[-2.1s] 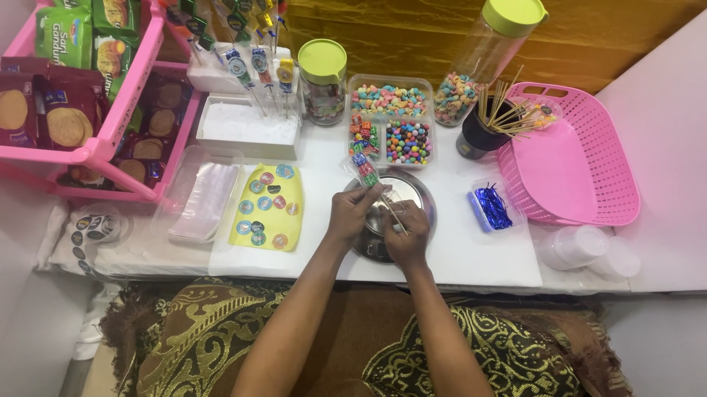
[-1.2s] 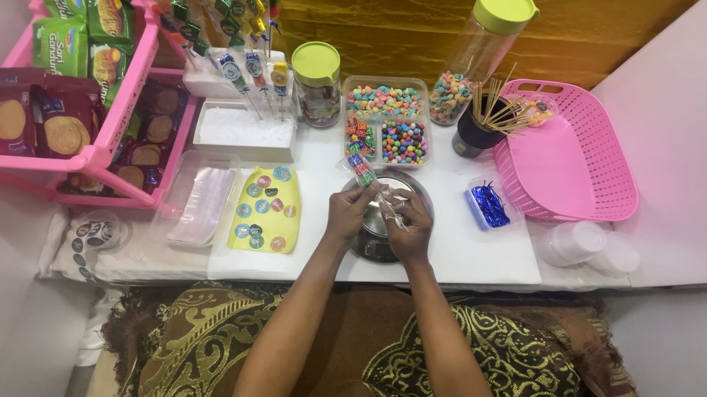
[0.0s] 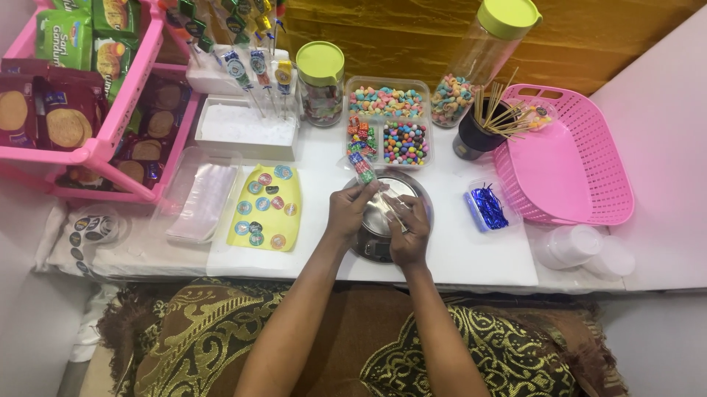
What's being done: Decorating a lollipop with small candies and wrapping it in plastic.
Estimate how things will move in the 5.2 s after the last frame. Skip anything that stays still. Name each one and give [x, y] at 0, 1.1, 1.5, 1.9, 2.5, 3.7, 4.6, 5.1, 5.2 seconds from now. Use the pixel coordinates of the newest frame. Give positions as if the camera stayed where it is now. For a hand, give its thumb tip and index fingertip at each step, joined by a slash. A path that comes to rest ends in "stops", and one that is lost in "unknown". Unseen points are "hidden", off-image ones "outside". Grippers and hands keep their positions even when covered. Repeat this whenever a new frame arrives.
candy lollipop skewer in clear plastic wrap: [368, 178] [376, 183] [365, 178] [373, 181] [372, 181] [383, 192] [385, 193] [379, 186] [381, 188]
left hand: [381, 182]/[381, 186] [388, 191]/[388, 197] [377, 183]/[377, 185] [385, 187]/[382, 187] [383, 188]/[381, 188] [393, 206]/[389, 205] [387, 208]/[389, 206] [379, 197]/[385, 203] [382, 197]/[386, 203]
right hand: [389, 213]/[386, 198] [383, 208]/[391, 204] [418, 218]/[411, 212] [499, 214]/[497, 208] [502, 210]/[500, 203] [392, 201]/[387, 173] [391, 199]/[398, 184] [395, 197]/[399, 196] [387, 205]/[395, 199]

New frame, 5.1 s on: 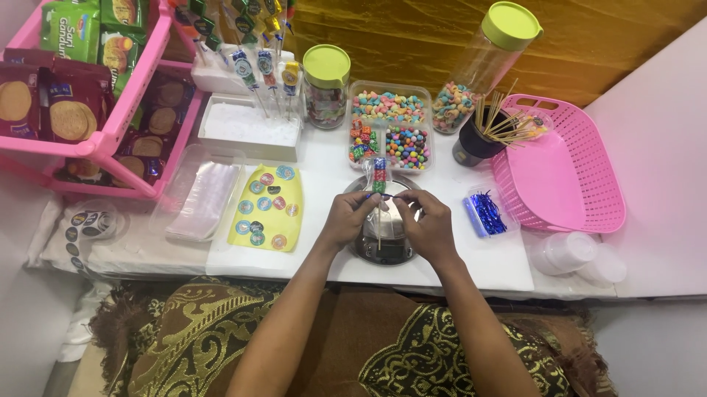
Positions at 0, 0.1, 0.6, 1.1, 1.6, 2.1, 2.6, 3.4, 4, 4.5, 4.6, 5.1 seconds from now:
left hand: [378, 198]/[385, 205] [382, 199]/[386, 205] [388, 206]/[390, 210] [385, 204]/[387, 208] [384, 205]/[384, 208] [383, 203]/[380, 191] [382, 199]/[377, 194] [376, 192]/[374, 189] [375, 189]/[372, 187] [373, 189]/[375, 191] stops
right hand: [395, 198]/[399, 198] [387, 207]/[395, 201] [395, 203]/[390, 204] [392, 203]/[390, 203] [388, 206]/[384, 204] [389, 202]/[380, 202] [386, 202]/[384, 198] stops

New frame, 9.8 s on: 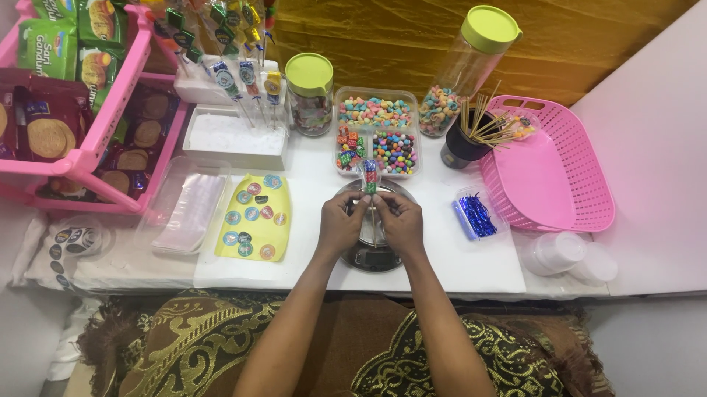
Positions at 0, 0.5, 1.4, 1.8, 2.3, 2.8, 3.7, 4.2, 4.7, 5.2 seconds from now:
candy lollipop skewer in clear plastic wrap: [370, 187] [371, 189] [368, 197] [374, 209] [380, 210] [348, 173] [345, 183] stops
left hand: [369, 198]/[369, 199] [368, 189]/[361, 187] [364, 198]/[363, 192] [366, 206]/[370, 199] [387, 220]/[376, 218] [355, 175]/[358, 182] [354, 183]/[357, 201] [358, 185]/[361, 204] [360, 185]/[360, 208] [352, 185]/[358, 202]
right hand: [375, 198]/[373, 195] [375, 199]/[372, 200] [376, 206]/[374, 206] [388, 189]/[378, 195] [388, 187]/[375, 191] [396, 204]/[395, 204] [369, 210]/[377, 189] [373, 205]/[365, 198] [367, 203]/[369, 215] [362, 204]/[371, 196]

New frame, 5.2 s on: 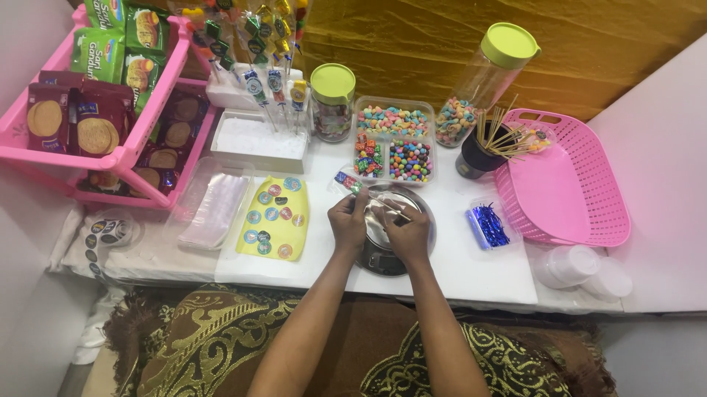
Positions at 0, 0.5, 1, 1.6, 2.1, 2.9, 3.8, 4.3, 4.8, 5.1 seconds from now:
candy lollipop skewer in clear plastic wrap: [358, 189] [376, 179] [379, 182] [377, 181] [376, 183] [372, 181] [377, 184] [370, 183] [362, 180] [369, 182]
left hand: [367, 189]/[372, 205] [389, 182]/[388, 202] [386, 186]/[385, 205] [384, 187]/[385, 204] [384, 189]/[384, 205] [378, 188]/[379, 201] [387, 191]/[384, 197] [380, 186]/[380, 193] [372, 185]/[376, 195] [379, 186]/[381, 199]
right hand: [376, 208]/[385, 200] [384, 207]/[386, 199] [389, 207]/[393, 199] [390, 208]/[389, 197] [390, 210]/[392, 206] [385, 209]/[386, 203] [394, 200]/[392, 197] [394, 199]/[394, 202] [398, 206]/[396, 196] [396, 209]/[395, 189]

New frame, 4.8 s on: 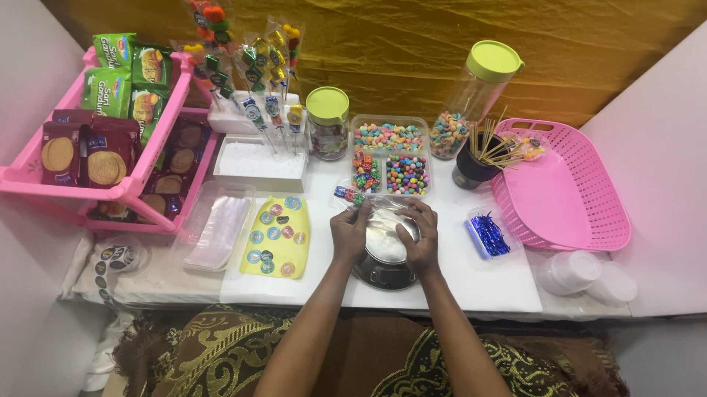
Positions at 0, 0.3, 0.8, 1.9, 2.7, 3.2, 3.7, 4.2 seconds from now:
candy lollipop skewer in clear plastic wrap: [359, 200] [366, 201] [373, 204] [358, 199] [363, 200] [358, 198] [356, 198] [367, 203]
left hand: [369, 204]/[374, 214] [376, 205]/[379, 218] [382, 210]/[381, 217] [369, 201]/[371, 210] [372, 204]/[374, 215] [366, 201]/[370, 212] [362, 200]/[368, 213] [374, 206]/[374, 221]
right hand: [395, 224]/[393, 214] [393, 227]/[392, 207] [384, 230]/[385, 214] [384, 222]/[387, 217] [382, 227]/[379, 223] [379, 229]/[383, 217] [387, 227]/[389, 224] [398, 242]/[382, 216]

